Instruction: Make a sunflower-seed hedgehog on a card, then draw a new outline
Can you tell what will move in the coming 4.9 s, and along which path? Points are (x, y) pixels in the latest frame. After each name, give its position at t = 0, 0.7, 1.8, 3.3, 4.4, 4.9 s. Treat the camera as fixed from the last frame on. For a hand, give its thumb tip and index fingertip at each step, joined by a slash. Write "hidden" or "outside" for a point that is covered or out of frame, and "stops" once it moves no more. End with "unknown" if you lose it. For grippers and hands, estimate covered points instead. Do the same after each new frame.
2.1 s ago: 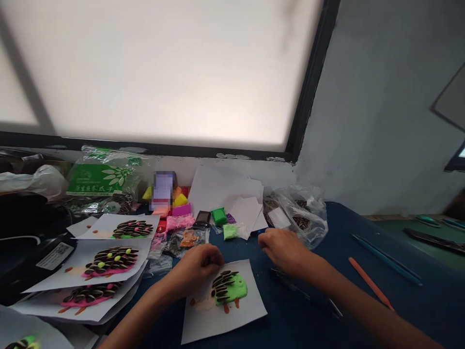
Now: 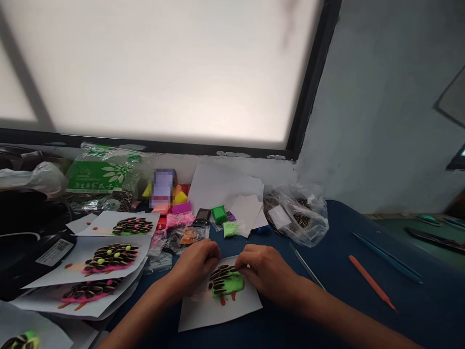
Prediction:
right hand: (241, 267)/(235, 273) (242, 269)/(241, 278) (290, 256)/(289, 263) (235, 276)/(229, 283) (235, 280)/(233, 288) (236, 272)/(235, 272)

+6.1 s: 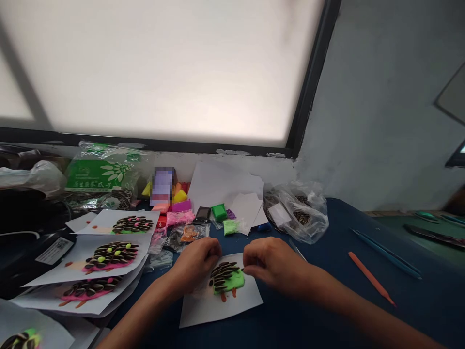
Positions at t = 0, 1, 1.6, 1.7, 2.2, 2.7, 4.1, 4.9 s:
striped sunflower seed: (242, 269) (230, 279) hidden hidden hidden hidden hidden hidden
striped sunflower seed: hidden hidden hidden hidden hidden hidden (256, 245) (234, 281)
right hand: (247, 269)/(250, 274) (234, 277)/(229, 284) (235, 281)/(236, 289) (235, 280)/(237, 290) (233, 280)/(234, 287) (283, 253)/(280, 263) (261, 244)/(256, 251) (241, 280)/(239, 287)

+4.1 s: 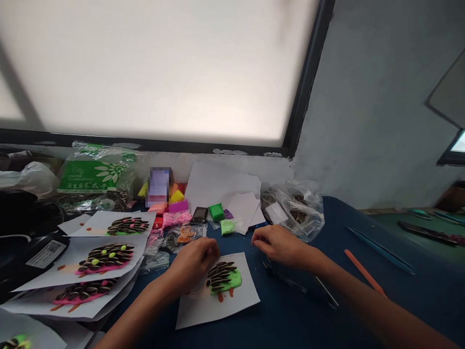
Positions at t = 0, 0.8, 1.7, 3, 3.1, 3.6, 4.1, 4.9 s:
striped sunflower seed: (254, 244) (232, 281) (227, 285) stops
striped sunflower seed: hidden hidden hidden hidden hidden hidden (256, 250) (240, 265)
right hand: (258, 243)/(253, 250) (239, 280)/(237, 287) (233, 281)/(230, 290) (272, 250)/(269, 259) (275, 251)/(275, 260) (267, 249)/(260, 252) (259, 248)/(254, 251) (249, 260)/(241, 267)

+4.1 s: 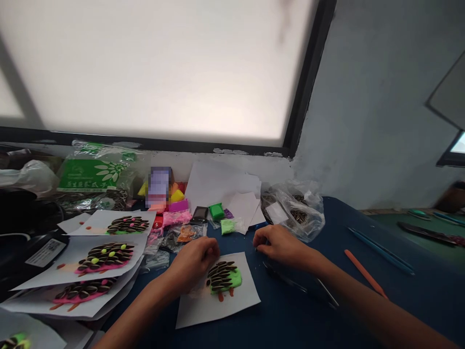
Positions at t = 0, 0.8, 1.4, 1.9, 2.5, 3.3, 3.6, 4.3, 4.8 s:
striped sunflower seed: (256, 250) (240, 265) (234, 271) stops
striped sunflower seed: hidden hidden hidden hidden hidden hidden hidden (252, 253) (240, 269)
right hand: (259, 248)/(254, 251) (249, 259)/(241, 267) (242, 268)/(238, 275) (241, 269)/(238, 276) (238, 267)/(238, 276) (270, 265)/(268, 269) (274, 268)/(270, 272) (255, 252)/(250, 256) (244, 268)/(242, 275)

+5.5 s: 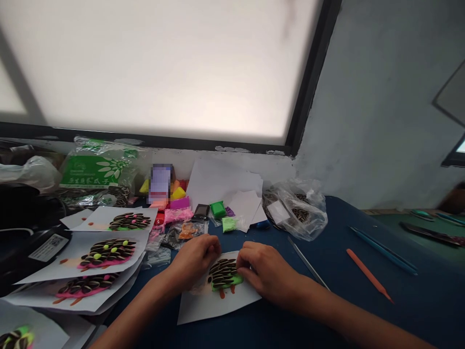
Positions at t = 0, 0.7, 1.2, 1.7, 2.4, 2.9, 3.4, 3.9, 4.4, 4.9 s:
blue clay packet: (262, 225) (262, 225) (262, 225) (262, 225) (259, 224) (257, 225) (251, 226) stops
striped sunflower seed: hidden hidden hidden hidden hidden hidden hidden (255, 248) (255, 252) (244, 255)
right hand: (243, 269)/(240, 275) (239, 267)/(240, 276) (268, 231)/(260, 234) (286, 227)/(275, 226) (278, 232)/(264, 232) (289, 230)/(275, 229) (275, 234)/(259, 234) (266, 247)/(258, 251) (260, 254)/(257, 255) (251, 253)/(245, 257)

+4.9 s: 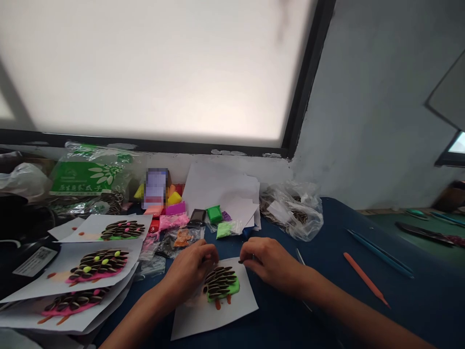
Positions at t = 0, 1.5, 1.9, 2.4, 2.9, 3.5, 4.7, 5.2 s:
striped sunflower seed: (240, 262) (235, 270) stops
striped sunflower seed: hidden hidden hidden hidden hidden (253, 250) (243, 273) (238, 275)
right hand: (247, 260)/(241, 265) (240, 267)/(235, 277) (241, 270)/(240, 281) (243, 263)/(233, 267) (244, 270)/(225, 270) (256, 251)/(254, 252) (252, 270)/(246, 278) (246, 272)/(241, 278)

